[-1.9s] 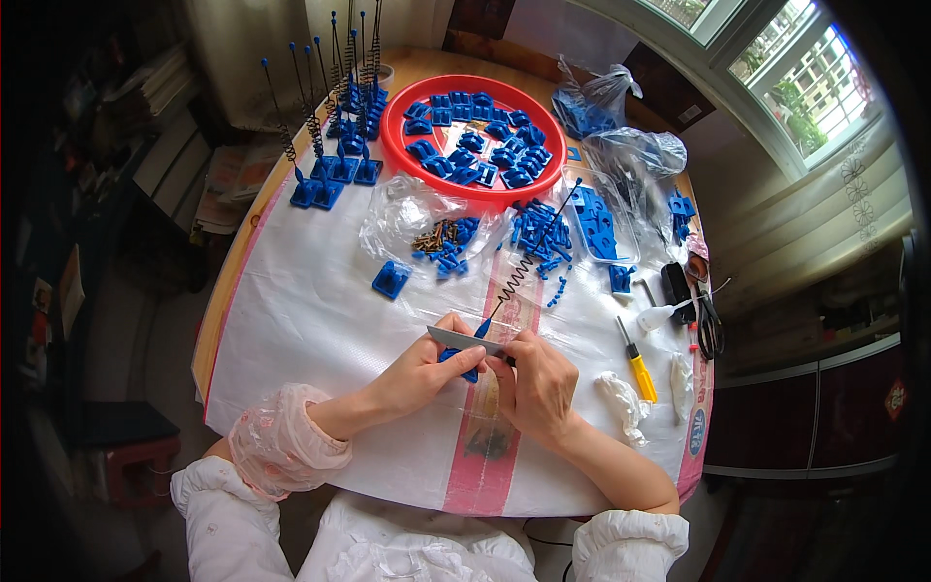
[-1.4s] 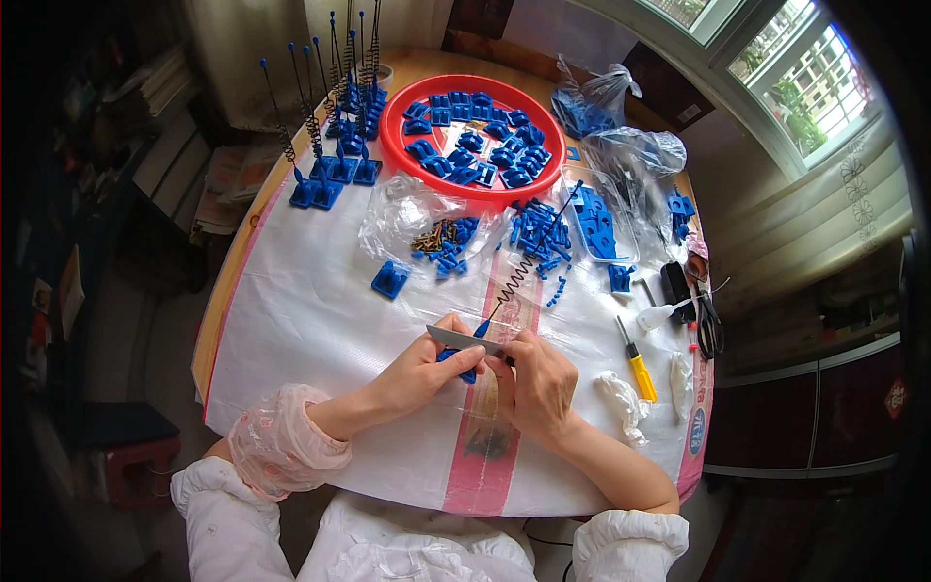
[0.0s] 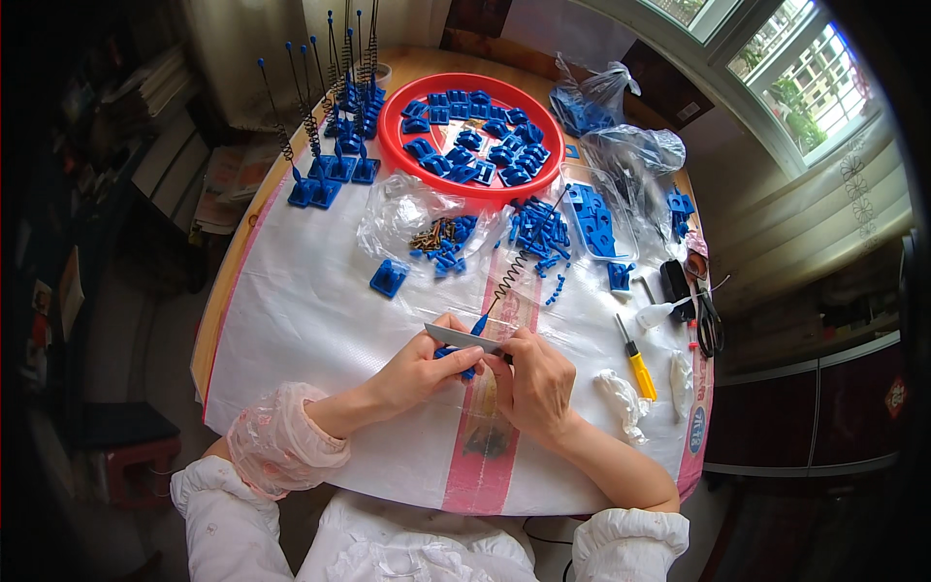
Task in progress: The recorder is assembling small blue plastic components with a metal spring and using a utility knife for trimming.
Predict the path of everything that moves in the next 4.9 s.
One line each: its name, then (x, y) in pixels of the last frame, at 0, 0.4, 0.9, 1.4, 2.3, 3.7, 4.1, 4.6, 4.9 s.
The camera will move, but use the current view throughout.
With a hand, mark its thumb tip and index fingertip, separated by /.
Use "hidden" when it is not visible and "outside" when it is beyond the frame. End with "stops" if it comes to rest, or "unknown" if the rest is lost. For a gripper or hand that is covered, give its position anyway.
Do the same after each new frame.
black-handled knife: (477, 342) (477, 342) (478, 342) (481, 341) (477, 341) (467, 385) (492, 346) (537, 324) (538, 323)
blue plastic base with spring antenna: (480, 323) (482, 324) (482, 326) (481, 324) (479, 322) (469, 311) (470, 309) (480, 322) (493, 337)
left hand: (477, 348)/(472, 346) (478, 345)/(471, 348) (480, 346)/(469, 351) (484, 347)/(474, 347) (478, 348)/(471, 345) (461, 321)/(459, 334) (460, 322)/(458, 328) (466, 335)/(472, 340) (475, 350)/(482, 355)
right hand: (494, 354)/(508, 347) (493, 354)/(508, 348) (492, 354)/(508, 349) (489, 354)/(511, 350) (492, 354)/(507, 348) (476, 393)/(497, 375) (492, 362)/(515, 335) (498, 337)/(500, 330) (488, 351)/(487, 348)

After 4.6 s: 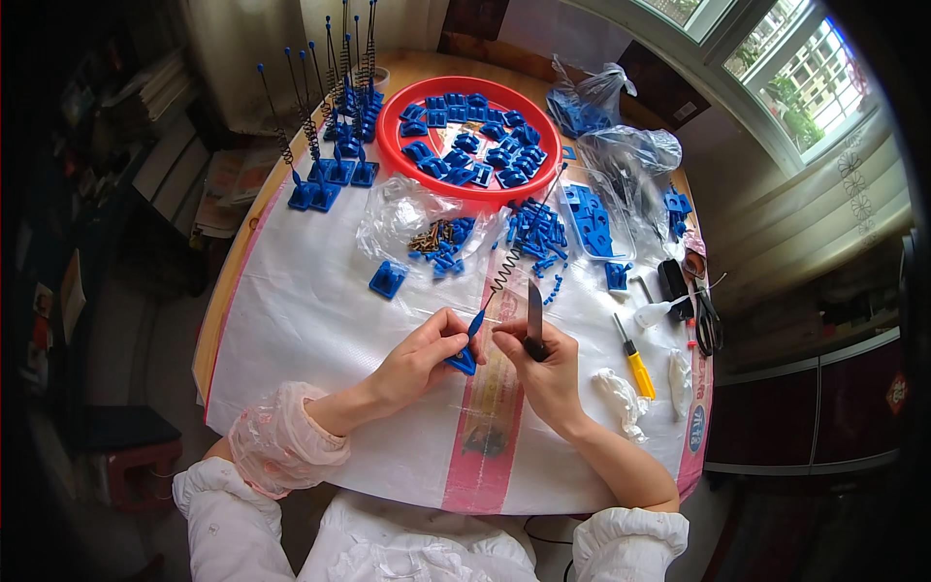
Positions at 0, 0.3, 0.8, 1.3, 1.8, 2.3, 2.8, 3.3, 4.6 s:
black-handled knife: (534, 323) (534, 323) (545, 325) (577, 312) (785, 312) (713, 395) (696, 388) hidden (694, 397)
blue plastic base with spring antenna: (477, 322) (490, 337) (475, 323) (464, 309) (469, 319) (462, 311) (460, 307) (464, 306) (467, 313)
small crumpled white tissue: (678, 380) (678, 380) (678, 380) (678, 380) (678, 380) (678, 380) (678, 380) (677, 368) (512, 344)
left hand: (463, 335)/(470, 340) (472, 350)/(479, 355) (459, 325)/(467, 342) (449, 312)/(464, 332) (460, 329)/(473, 346) (454, 319)/(462, 329) (453, 318)/(459, 327) (459, 317)/(465, 322) (468, 332)/(474, 330)
right hand: (495, 337)/(498, 330) (485, 351)/(484, 347) (495, 339)/(495, 342) (540, 320)/(539, 326) (774, 316)/(764, 309) (711, 399)/(721, 397) (701, 394)/(707, 390) (680, 381)/(685, 370) (480, 336)/(486, 333)

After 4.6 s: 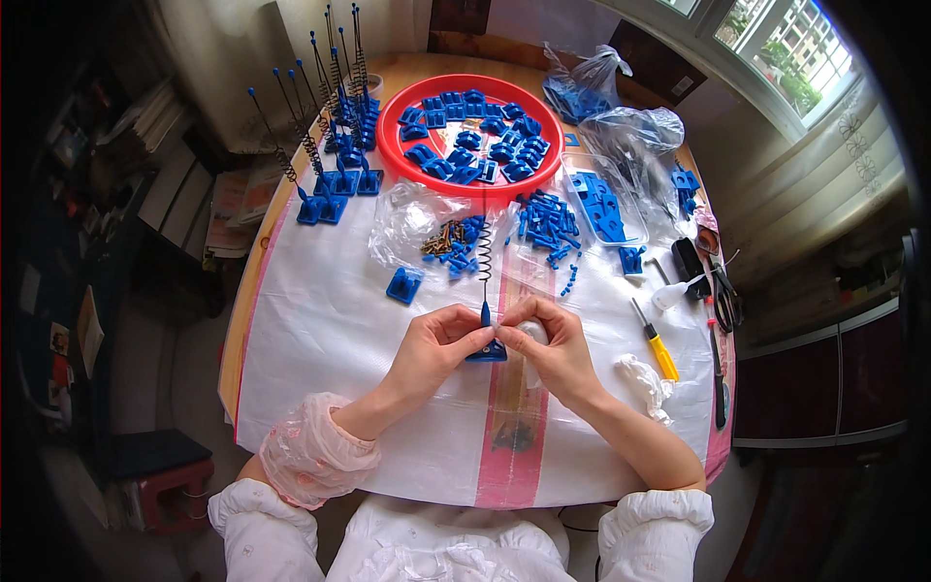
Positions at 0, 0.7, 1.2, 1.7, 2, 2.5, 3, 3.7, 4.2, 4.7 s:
small crumpled white tissue: (532, 339) (535, 343) (538, 348) (541, 350) (542, 344) (541, 325) (543, 326) (551, 349) stops
right hand: (500, 334)/(506, 330) (499, 339)/(500, 331) (503, 336)/(503, 330) (507, 333)/(505, 324) (518, 318)/(515, 313) (529, 321)/(536, 267) (532, 329)/(540, 265) (562, 315)/(545, 277) (560, 307)/(547, 277) (558, 313)/(550, 287)

